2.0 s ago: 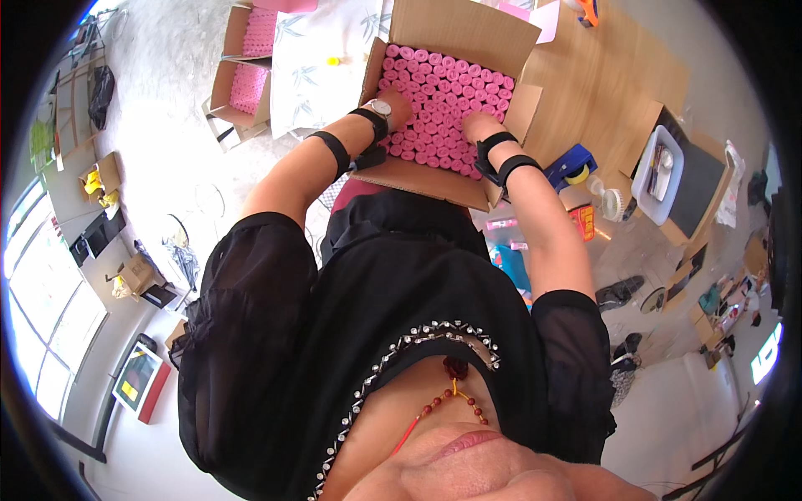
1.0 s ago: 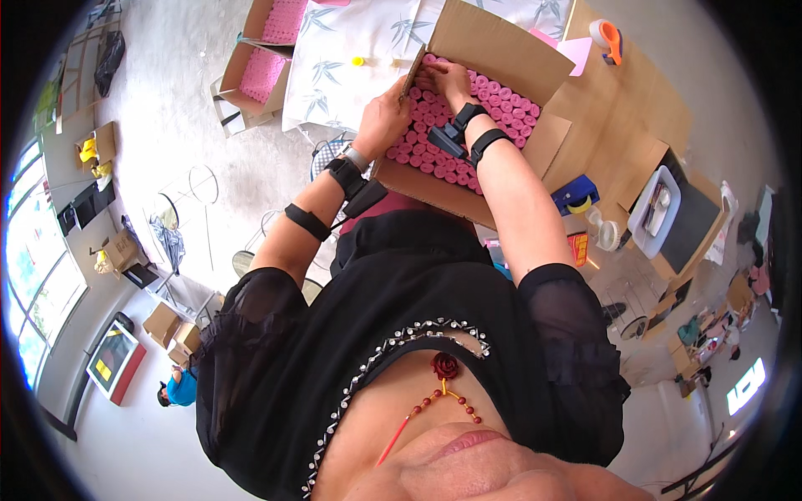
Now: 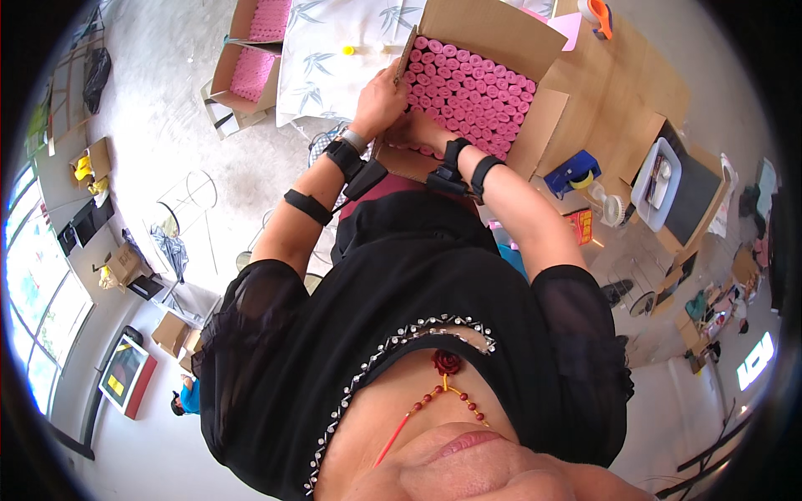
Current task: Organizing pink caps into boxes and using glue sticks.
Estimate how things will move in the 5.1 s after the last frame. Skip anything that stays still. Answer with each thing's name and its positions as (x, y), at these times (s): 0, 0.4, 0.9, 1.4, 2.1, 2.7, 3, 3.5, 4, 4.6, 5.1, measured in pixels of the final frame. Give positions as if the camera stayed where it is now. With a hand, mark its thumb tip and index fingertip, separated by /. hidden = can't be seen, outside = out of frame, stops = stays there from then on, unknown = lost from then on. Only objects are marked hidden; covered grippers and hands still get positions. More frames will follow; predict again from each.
large-flapped cardboard box of pink caps: (461, 103) (465, 102) (462, 105) (453, 106) (459, 104) (461, 110) (461, 107) (459, 103) (464, 95) (473, 99) (497, 87)
left hand: (403, 83)/(403, 62) (404, 82)/(404, 61) (407, 81)/(409, 58) (399, 83)/(398, 62) (399, 91)/(384, 75) (401, 95)/(389, 104) (400, 94)/(387, 104) (399, 92)/(376, 97) (395, 89)/(391, 93) (401, 91)/(400, 95) (421, 77)/(423, 79)
right hand: (395, 137)/(390, 140) (399, 119)/(392, 131) (520, 105)/(525, 98) (513, 108)/(513, 100) (507, 124)/(527, 125) (536, 139)/(538, 156) (534, 137)/(537, 153) (532, 134)/(542, 146) (537, 130)/(546, 142) (538, 130)/(544, 144) (551, 122)/(557, 136)

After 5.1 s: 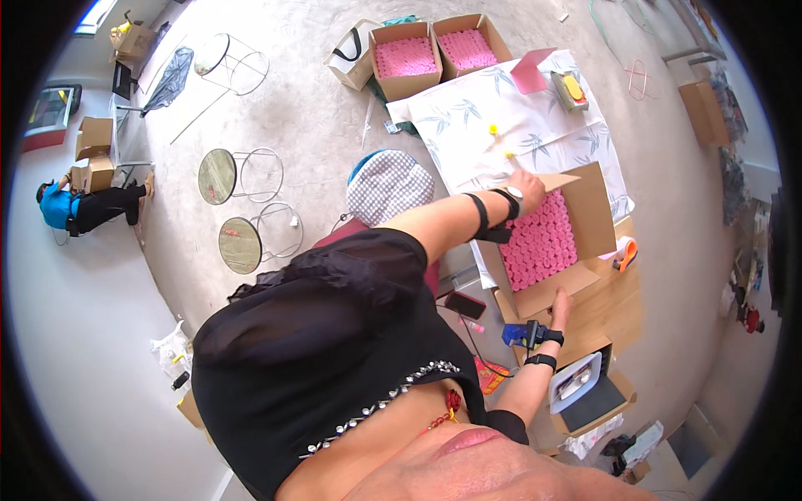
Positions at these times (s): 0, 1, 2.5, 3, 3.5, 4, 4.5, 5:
left hand: (534, 194)/(531, 196) (478, 188)/(459, 188) (247, 120)/(246, 128) (307, 66)/(304, 67) (387, 43)/(383, 39) (390, 40)/(386, 41) (373, 56)/(367, 58) (356, 65)/(348, 66)
right hand: (561, 285)/(554, 298) (566, 289)/(559, 297) (357, 141)/(358, 152) (348, 154)/(343, 164) (401, 90)/(398, 105) (413, 96)/(412, 106) (421, 96)/(423, 103) (381, 82)/(393, 78)

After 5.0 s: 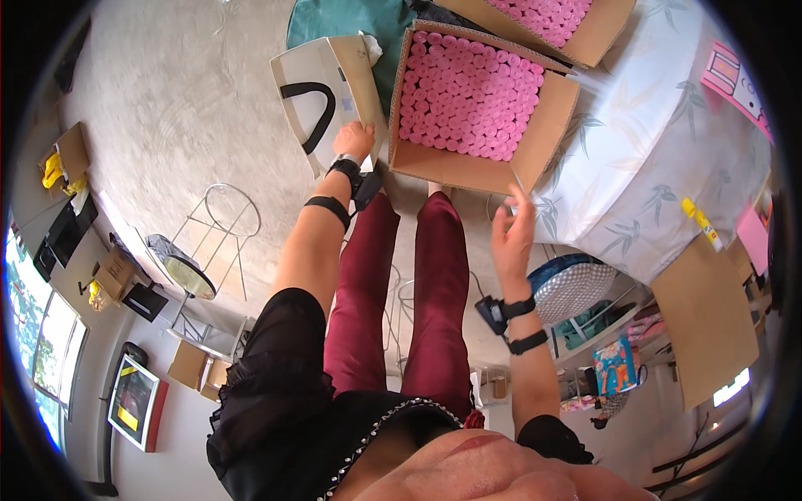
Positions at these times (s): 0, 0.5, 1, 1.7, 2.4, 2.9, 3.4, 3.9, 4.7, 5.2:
white bag with black handles: (326, 103) (330, 143) (352, 139) stops
crumpled white tissue: (372, 49) (372, 49) (372, 49) (369, 47) (483, 231) (500, 249) (515, 265) hidden hidden hidden
left hand: (371, 125)/(358, 133) (365, 159)/(361, 170) (377, 91)/(374, 93) (383, 71)/(371, 55) (482, 263)/(489, 246) (371, 281)/(374, 267) (325, 321)/(325, 317) (531, 325)/(526, 311) (719, 351)/(712, 342) (720, 342)/(711, 336)
right hand: (505, 212)/(519, 190) (444, 261)/(441, 247) (438, 277)/(437, 266) (428, 272)/(425, 260) (433, 293)/(433, 284) (485, 363)/(486, 360) (502, 389)/(500, 387) (614, 400)/(614, 398) (722, 340)/(718, 334) (721, 340)/(716, 334)

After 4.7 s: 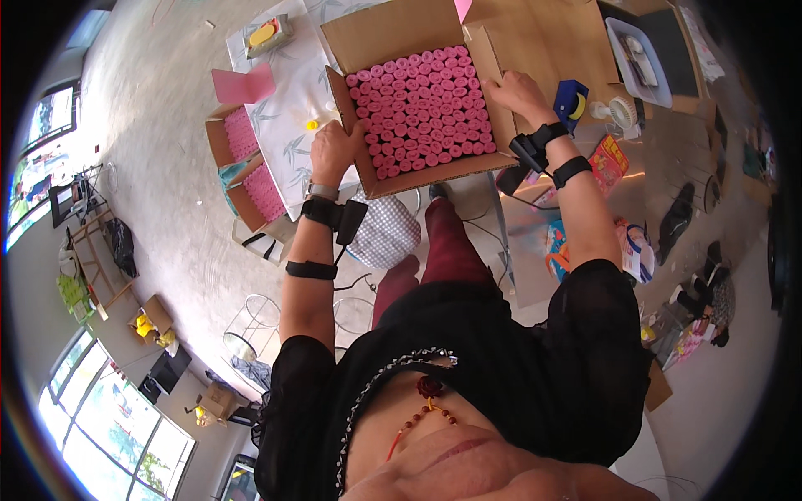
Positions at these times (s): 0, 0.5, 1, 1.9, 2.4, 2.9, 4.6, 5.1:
large-flapped cardboard box of pink caps: (420, 110) (419, 113) (422, 112) (441, 149) (420, 266) (287, 353) (192, 208) (211, 200)
left hand: (361, 122)/(342, 137) (352, 122)/(338, 137) (360, 125)/(338, 141) (376, 157)/(365, 163) (355, 288)/(347, 295) (278, 374)/(281, 377) (184, 218)/(185, 221) (209, 213)/(212, 217)
right hand: (487, 82)/(505, 86) (489, 85)/(502, 90) (492, 84)/(502, 92) (517, 155)/(528, 158) (504, 270)/(518, 266) (319, 335)/(337, 329) (212, 192)/(220, 189) (229, 193)/(234, 193)

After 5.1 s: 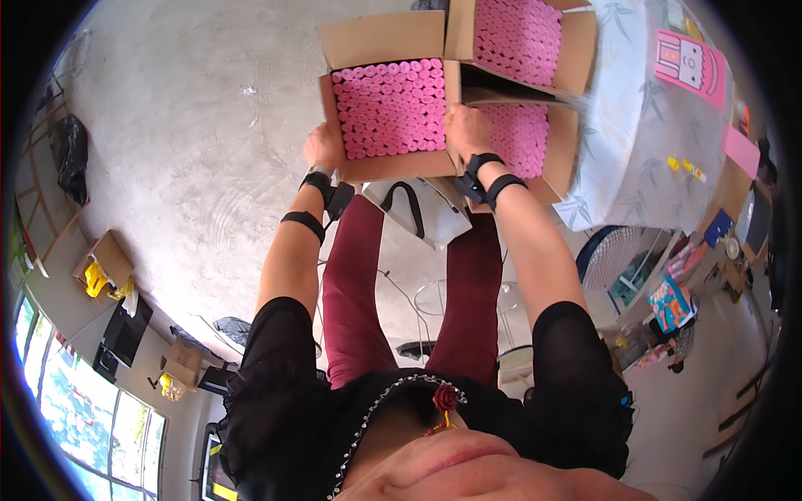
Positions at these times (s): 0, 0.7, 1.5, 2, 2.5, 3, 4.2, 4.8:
bunch of pink glue sticks: (677, 263) (677, 263) (677, 263) (677, 263) (677, 263) (664, 251) (678, 260) (614, 378)
left hand: (339, 126)/(334, 134) (368, 343)/(369, 342) (427, 353)/(427, 349) (464, 336)/(461, 331) (556, 347)/(550, 342) (585, 349)/(577, 346) (597, 326)/(589, 322) (603, 279)/(599, 272)
right hand: (450, 116)/(455, 119) (539, 246)/(537, 238) (576, 351)/(572, 348) (608, 333)/(605, 327) (663, 265)/(663, 268) (662, 254)/(663, 259) (673, 252)/(671, 253) (611, 369)/(606, 368)

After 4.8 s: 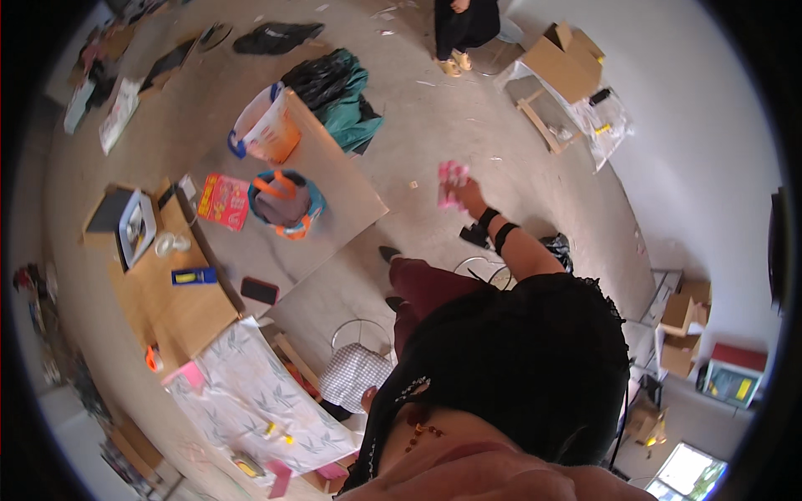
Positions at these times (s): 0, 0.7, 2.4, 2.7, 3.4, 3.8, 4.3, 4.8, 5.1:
bunch of pink glue sticks: (451, 183) (569, 72) (583, 59) (578, 62) hidden hidden hidden hidden hidden
left hand: (373, 385)/(372, 386) (364, 268)/(358, 272) (460, 157)/(452, 163) (466, 181)/(460, 189) (532, 276)/(530, 278) (545, 278)/(545, 274) (509, 294)/(519, 296) (478, 344)/(481, 342) (435, 389)/(439, 379)
right hand: (445, 186)/(452, 183) (561, 69)/(562, 74) (577, 62)/(592, 69) (575, 70)/(587, 71) (522, 119)/(519, 120) (452, 128)/(446, 129) (380, 211)/(377, 211) (330, 306)/(324, 305) (314, 348)/(309, 347)

